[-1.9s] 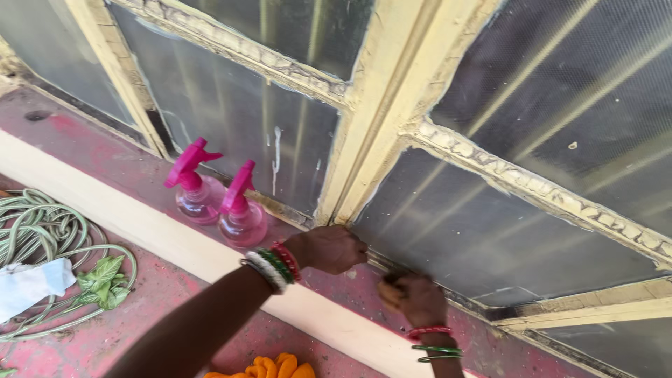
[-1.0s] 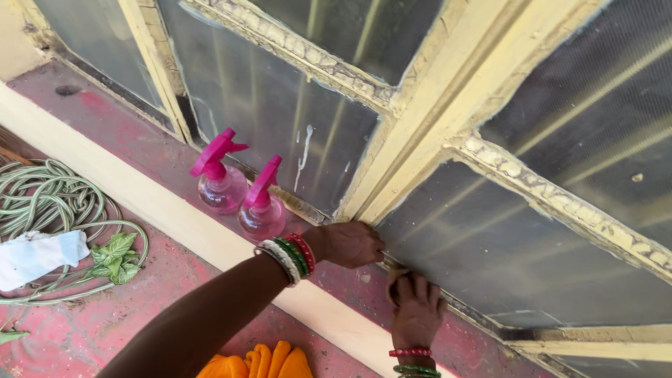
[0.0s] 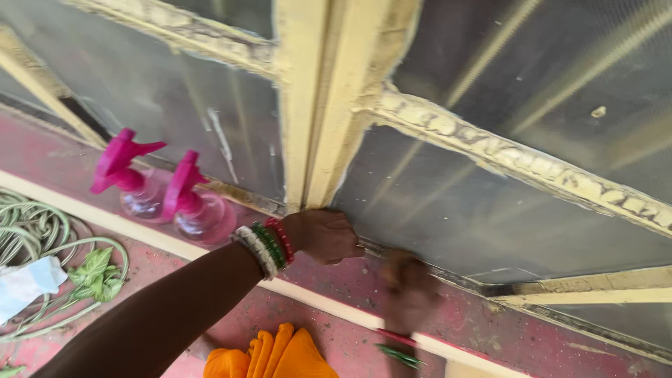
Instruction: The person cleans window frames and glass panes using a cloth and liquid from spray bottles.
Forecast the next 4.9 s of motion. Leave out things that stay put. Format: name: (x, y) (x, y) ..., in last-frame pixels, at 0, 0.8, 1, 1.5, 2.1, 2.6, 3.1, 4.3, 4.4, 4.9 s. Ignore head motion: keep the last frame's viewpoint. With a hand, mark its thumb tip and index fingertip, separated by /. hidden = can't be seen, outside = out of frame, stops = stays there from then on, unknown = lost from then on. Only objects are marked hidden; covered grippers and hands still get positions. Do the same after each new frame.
brown cleaning cloth: (397, 268) (454, 290) (401, 273) (414, 273) (375, 269) (459, 289) (487, 295) (483, 294) (531, 299) (470, 292)
left hand: (339, 256)/(343, 251) (341, 256)/(348, 248) (359, 250)/(362, 247) (356, 248)/(360, 244) (357, 244)/(366, 239) (348, 243)/(358, 237) (343, 247)/(355, 237) (362, 263)/(368, 259) (400, 269)/(414, 267) (524, 244)/(562, 242)
right hand: (404, 271)/(409, 263) (474, 297)/(474, 282) (385, 282)/(420, 271) (405, 285)/(410, 268) (355, 267)/(358, 254) (453, 285)/(449, 277) (480, 307)/(489, 302) (491, 308)/(499, 297) (522, 315)/(535, 313) (469, 304)/(484, 300)

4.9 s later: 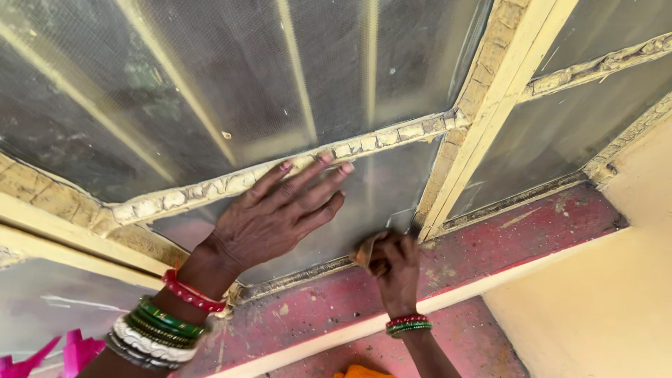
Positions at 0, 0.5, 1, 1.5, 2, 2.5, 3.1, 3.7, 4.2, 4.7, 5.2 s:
brown cleaning cloth: (370, 251) (387, 234) (399, 217) (385, 241) (357, 265) (363, 215) (385, 244) (368, 265) (353, 264) (350, 238) (384, 220)
left hand: (319, 212)/(339, 191) (334, 191)/(340, 190) (333, 192)/(338, 195) (330, 188)/(335, 193) (335, 194)/(335, 195) (342, 196)/(337, 192) (333, 192)/(334, 195) (335, 195)/(333, 200) (333, 190)/(333, 199) stops
right hand: (377, 259)/(380, 249) (383, 245)/(403, 222) (398, 237)/(414, 214) (390, 242)/(398, 228) (356, 278)/(353, 257) (331, 222)/(343, 221) (397, 246)/(392, 237) (370, 259)/(367, 249) (354, 269)/(353, 251) (345, 252)/(345, 229) (384, 213)/(391, 216)

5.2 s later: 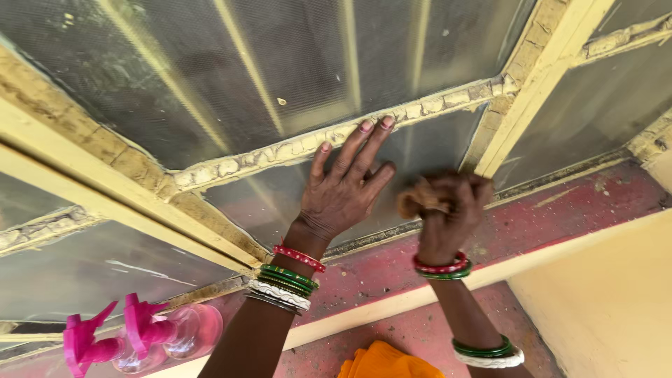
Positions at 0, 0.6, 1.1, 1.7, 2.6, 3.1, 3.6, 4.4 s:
brown cleaning cloth: (425, 197) (423, 223) (391, 246) (365, 233) (323, 259) (298, 200) (303, 241) (250, 242)
left hand: (380, 162)/(375, 172) (378, 161)/(373, 170) (382, 163)/(375, 172) (349, 192)/(363, 175) (264, 277)/(268, 273) (265, 276)/(277, 271) (277, 281)/(277, 278) (287, 286)/(288, 289)
right hand: (425, 191)/(433, 194) (437, 209)/(435, 209) (365, 260)/(363, 255) (370, 245)/(361, 236) (335, 272)/(313, 258) (302, 222)/(294, 212) (294, 266)/(280, 261) (272, 253)/(252, 255)

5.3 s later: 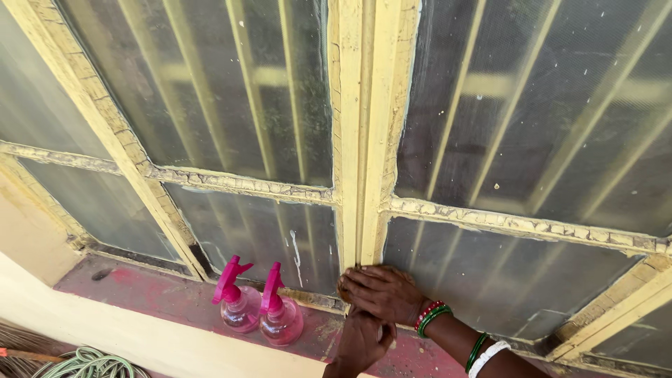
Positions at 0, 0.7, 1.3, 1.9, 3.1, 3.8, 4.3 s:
brown cleaning cloth: (362, 280) (354, 246) (356, 265) (366, 291) (380, 303) (383, 311) (370, 316)
left hand: (392, 327)/(388, 327) (392, 335)/(391, 336) (393, 339)/(390, 341) (336, 325)/(339, 326) (334, 308)/(330, 299) (343, 304)/(338, 303) (345, 304)/(338, 301)
right hand: (364, 304)/(350, 290) (353, 259)/(342, 253) (365, 277)/(343, 275) (370, 308)/(353, 294) (387, 306)/(376, 286) (395, 307)/(382, 290) (379, 315)/(369, 288)

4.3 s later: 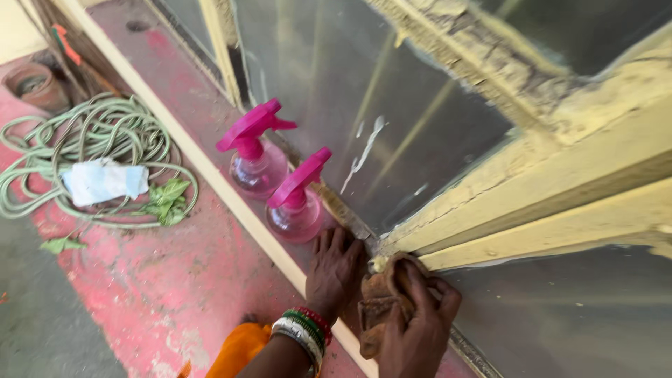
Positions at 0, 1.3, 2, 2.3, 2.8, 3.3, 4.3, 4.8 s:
brown cleaning cloth: (386, 301) (415, 321) (396, 299) (406, 336) (411, 327) (417, 312) (382, 304) (372, 303)
right hand: (398, 308)/(408, 268) (427, 314)/(431, 277) (403, 307)/(414, 263) (419, 334)/(434, 296) (420, 321)/(434, 291) (421, 321)/(450, 299) (386, 312)/(413, 293) (377, 314)/(395, 288)

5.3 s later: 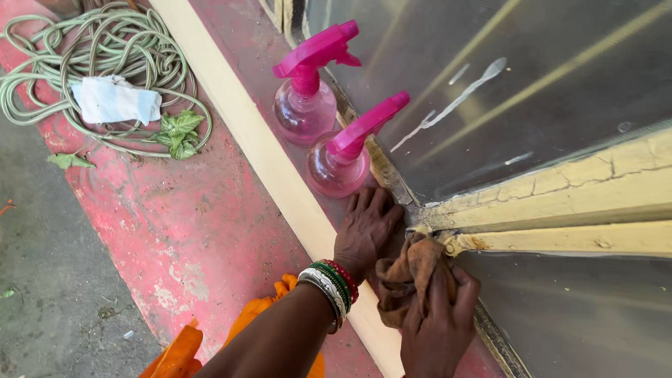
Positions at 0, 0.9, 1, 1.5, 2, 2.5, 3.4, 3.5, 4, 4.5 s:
brown cleaning cloth: (412, 275) (401, 260) (403, 262) (417, 282) (400, 270) (386, 286) (454, 309) (493, 300) (455, 295) (439, 280)
left hand: (397, 224)/(398, 213) (398, 223)/(394, 215) (397, 223)/(393, 215) (399, 224)/(396, 214) (407, 235)/(400, 212) (401, 228)/(398, 218) (401, 229)/(399, 221) (398, 230)/(398, 220) (394, 228)/(395, 219) (392, 230)/(395, 218)
right hand: (421, 285)/(438, 256) (405, 272)/(434, 241) (405, 281)/(435, 239) (440, 288)/(443, 253) (393, 283)/(427, 257) (389, 307)/(413, 259) (453, 298)/(488, 282) (482, 312)/(539, 312) (448, 299)/(493, 299) (441, 298)/(471, 276)

